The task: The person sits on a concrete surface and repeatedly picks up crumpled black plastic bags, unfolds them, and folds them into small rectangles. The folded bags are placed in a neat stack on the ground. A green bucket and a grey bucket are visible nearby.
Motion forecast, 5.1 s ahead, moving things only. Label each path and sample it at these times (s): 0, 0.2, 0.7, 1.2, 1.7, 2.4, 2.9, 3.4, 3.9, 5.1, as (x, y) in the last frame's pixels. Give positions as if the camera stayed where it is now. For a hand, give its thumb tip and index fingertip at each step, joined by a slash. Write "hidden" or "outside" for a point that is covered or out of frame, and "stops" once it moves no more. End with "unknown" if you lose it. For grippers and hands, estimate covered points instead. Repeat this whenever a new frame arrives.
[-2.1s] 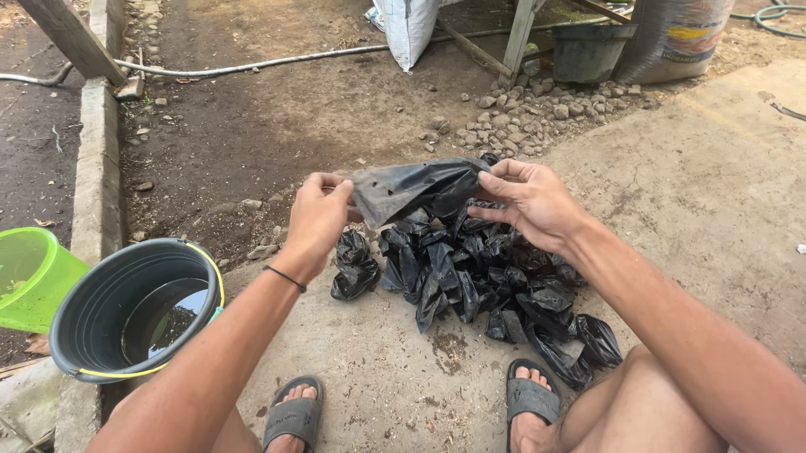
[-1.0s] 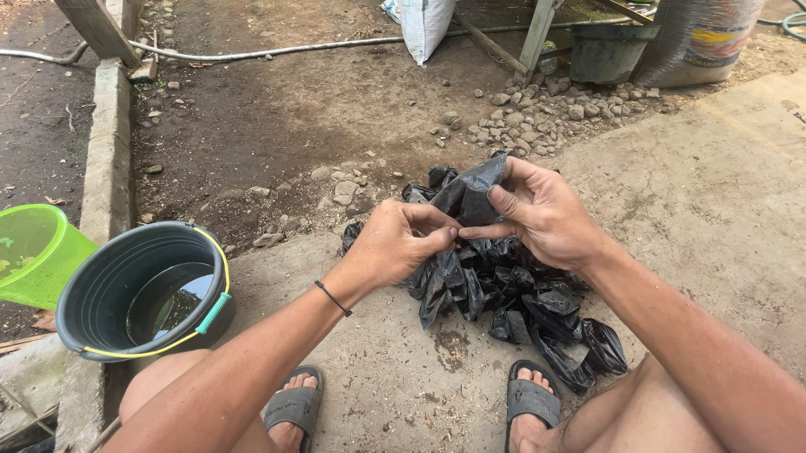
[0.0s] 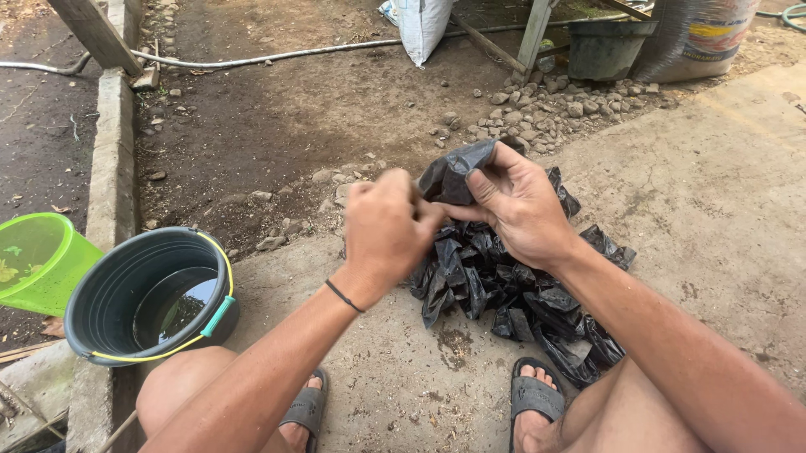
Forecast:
dusty black plastic bag: (453, 174) (465, 165) (466, 179) (470, 182) (473, 189) (485, 183) (471, 183) (466, 187) (429, 134) (438, 164)
left hand: (431, 201)/(411, 206) (358, 162)/(349, 170) (421, 214)/(420, 210) (449, 221)/(457, 219) (452, 227)/(456, 229) (394, 193)/(383, 201) (407, 188)/(407, 190) (420, 169)/(410, 163) (354, 130)/(343, 130) (385, 148)/(386, 161)
right hand: (470, 173)/(457, 163) (515, 138)/(498, 133) (506, 162)/(488, 151) (499, 171)/(485, 163) (497, 181)/(485, 176) (531, 145)/(516, 151) (533, 154)/(523, 169) (512, 172)/(509, 177) (537, 151)/(518, 173) (510, 173)/(504, 169)

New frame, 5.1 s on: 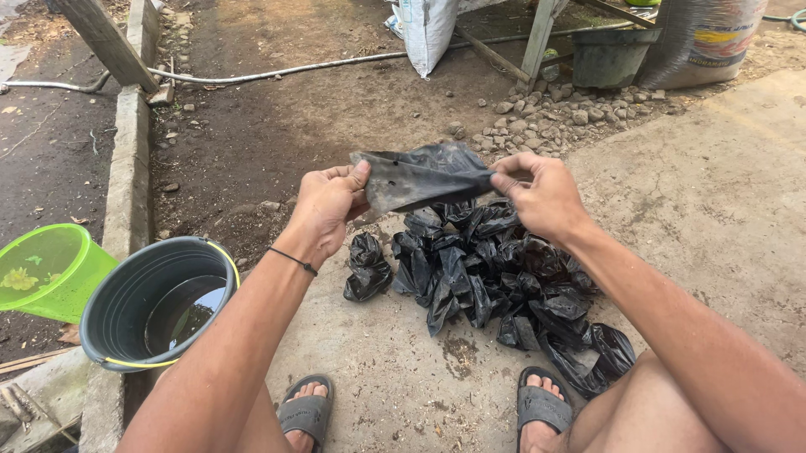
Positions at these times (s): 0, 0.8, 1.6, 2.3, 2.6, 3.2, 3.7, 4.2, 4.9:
dusty black plastic bag: (422, 177) (459, 202) (428, 174) (445, 261) (393, 238) (377, 240) (426, 240) (423, 197) (400, 249)
left hand: (367, 162)/(369, 174) (382, 200)/(389, 163) (359, 170)/(352, 171) (427, 223)/(415, 200) (371, 202)/(357, 203) (354, 200)/(342, 205) (345, 206)/(341, 213) (371, 227)/(362, 222) (387, 220)/(381, 209)
right hand: (497, 185)/(491, 181) (524, 155)/(511, 168) (496, 173)/(496, 181) (446, 223)/(445, 219) (451, 208)/(490, 143) (389, 210)/(415, 142) (469, 162)/(449, 157) (486, 146)/(481, 137) (430, 180)/(420, 173)

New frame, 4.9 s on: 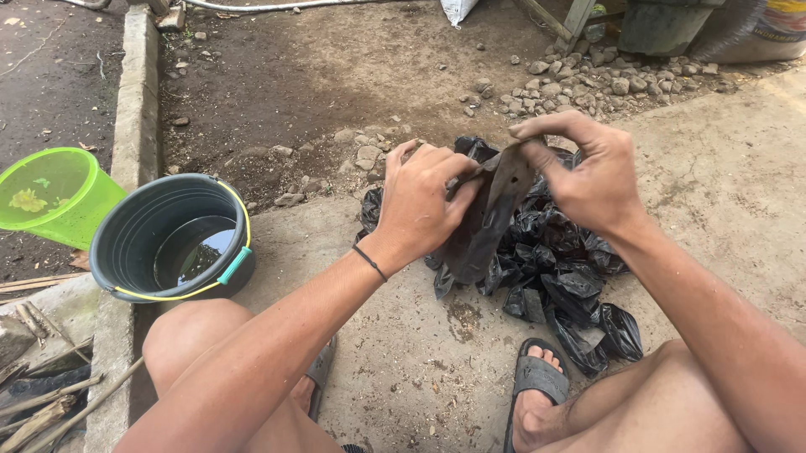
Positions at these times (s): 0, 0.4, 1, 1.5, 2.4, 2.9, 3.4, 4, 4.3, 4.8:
dusty black plastic bag: (489, 211) (490, 179) (533, 153) (516, 158) (503, 166) (530, 150) (514, 185) (527, 195) (497, 247) (505, 192)
left hand: (478, 182)/(474, 171) (449, 179)/(445, 174) (451, 168)/(451, 164) (461, 169)/(443, 155) (465, 189)/(451, 187) (438, 159)/(416, 137) (479, 191)/(469, 185) (531, 242)/(507, 184) (507, 202)/(502, 196) (510, 222)/(482, 182)
right hand: (528, 147)/(521, 139) (553, 130)/(549, 125) (602, 104)/(604, 93) (572, 127)/(569, 123) (551, 150)/(550, 150) (577, 131)/(580, 129) (555, 147)/(553, 148) (554, 162)/(567, 145) (568, 148)/(569, 151) (541, 179)/(536, 173)

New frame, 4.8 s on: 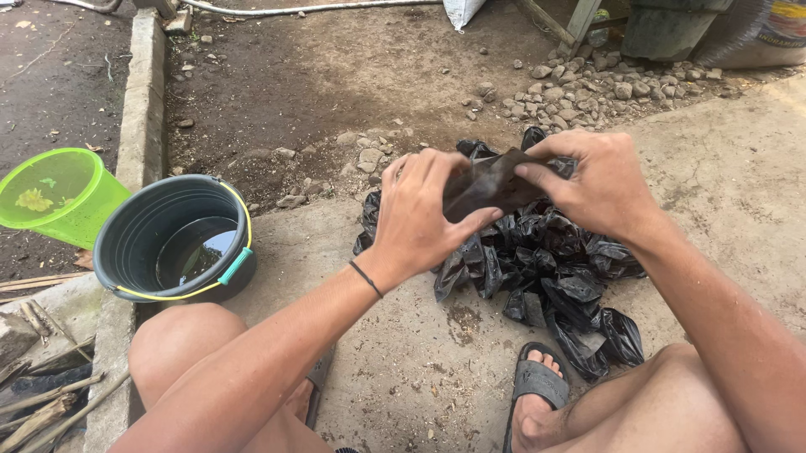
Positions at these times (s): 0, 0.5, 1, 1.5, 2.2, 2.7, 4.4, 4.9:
dusty black plastic bag: (489, 184) (492, 182) (506, 160) (498, 204) (489, 235) (526, 185) (342, 286) (341, 326)
left hand: (492, 215)/(463, 172) (466, 201)/(455, 195) (423, 197)/(415, 194) (473, 207)/(470, 200) (491, 221)/(483, 213) (424, 270)/(407, 249) unknown
right hand: (528, 171)/(523, 165) (531, 168)/(523, 157) (581, 136)/(577, 129) (552, 156)/(545, 156) (510, 194)/(502, 193) (565, 145)/(564, 141) (366, 307)/(366, 306) (407, 305)/(411, 311)

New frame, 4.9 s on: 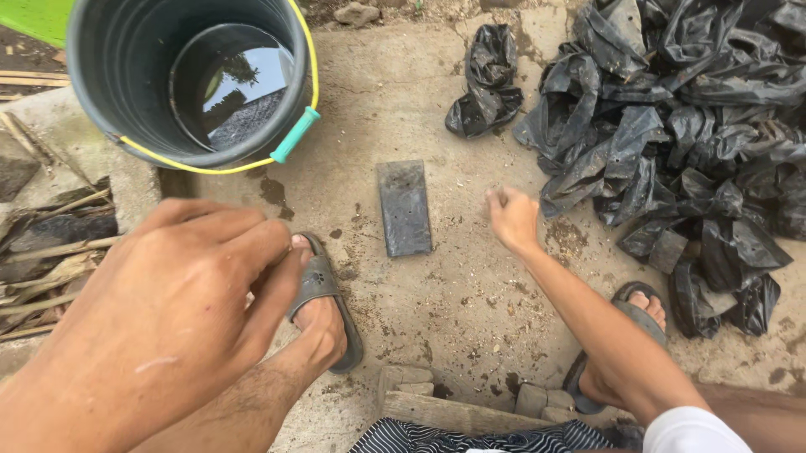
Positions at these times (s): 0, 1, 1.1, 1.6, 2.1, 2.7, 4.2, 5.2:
torn black plastic bag: (582, 174) (587, 171) (581, 162) (436, 177) (538, 270) (489, 145) (355, 11) (355, 11)
crumpled glossy black plastic bag: (482, 111) (482, 111) (482, 111) (482, 111) hidden hidden (478, 118) (693, 306)
left hand: (291, 281)/(272, 262) (263, 262)/(288, 239) (272, 265)/(294, 237) (383, 278)/(313, 105) (538, 247)/(554, 191) (457, 123)/(464, 106) (399, 408)/(407, 381) (664, 350)/outside
right hand: (486, 197)/(488, 204) (569, 192)/(580, 187) (570, 181)/(578, 171) (548, 204)/(537, 188) (775, 287)/(765, 274) (791, 243)/outside (472, 155)/(477, 130) (805, 276)/outside

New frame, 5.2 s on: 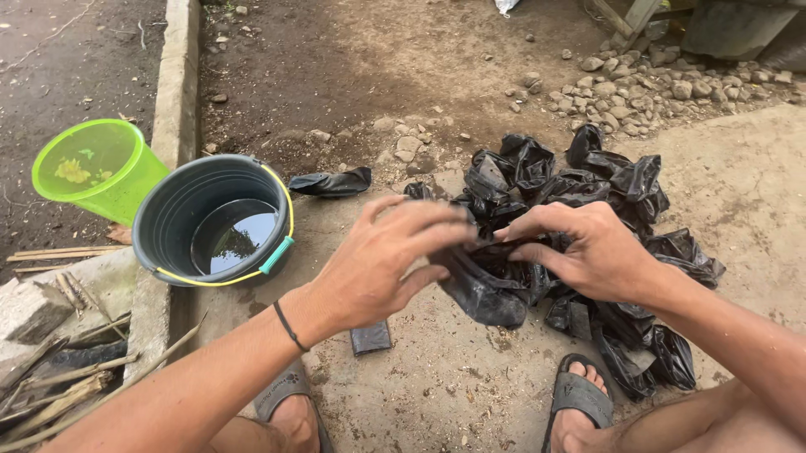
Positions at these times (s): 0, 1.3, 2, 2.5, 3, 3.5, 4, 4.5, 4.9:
crumpled glossy black plastic bag: (485, 279) (548, 255) (530, 242) (543, 233) (520, 244) (532, 275) (524, 262) (509, 249) (494, 237)
left hand: (441, 275)/(462, 235) (462, 280)/(452, 293) (517, 299)/(532, 271) (501, 284)/(500, 280) (480, 269)/(471, 242) (482, 288)/(517, 259) (475, 257)/(488, 263) (433, 219)/(431, 208) (420, 202)/(412, 203)
right hand: (517, 254)/(505, 238) (643, 226)/(637, 221) (565, 253)/(570, 235) (587, 214)/(591, 214) (578, 238)/(574, 198) (564, 247)/(557, 228) (570, 237)/(565, 222) (595, 228)/(592, 182) (580, 257)/(569, 238)

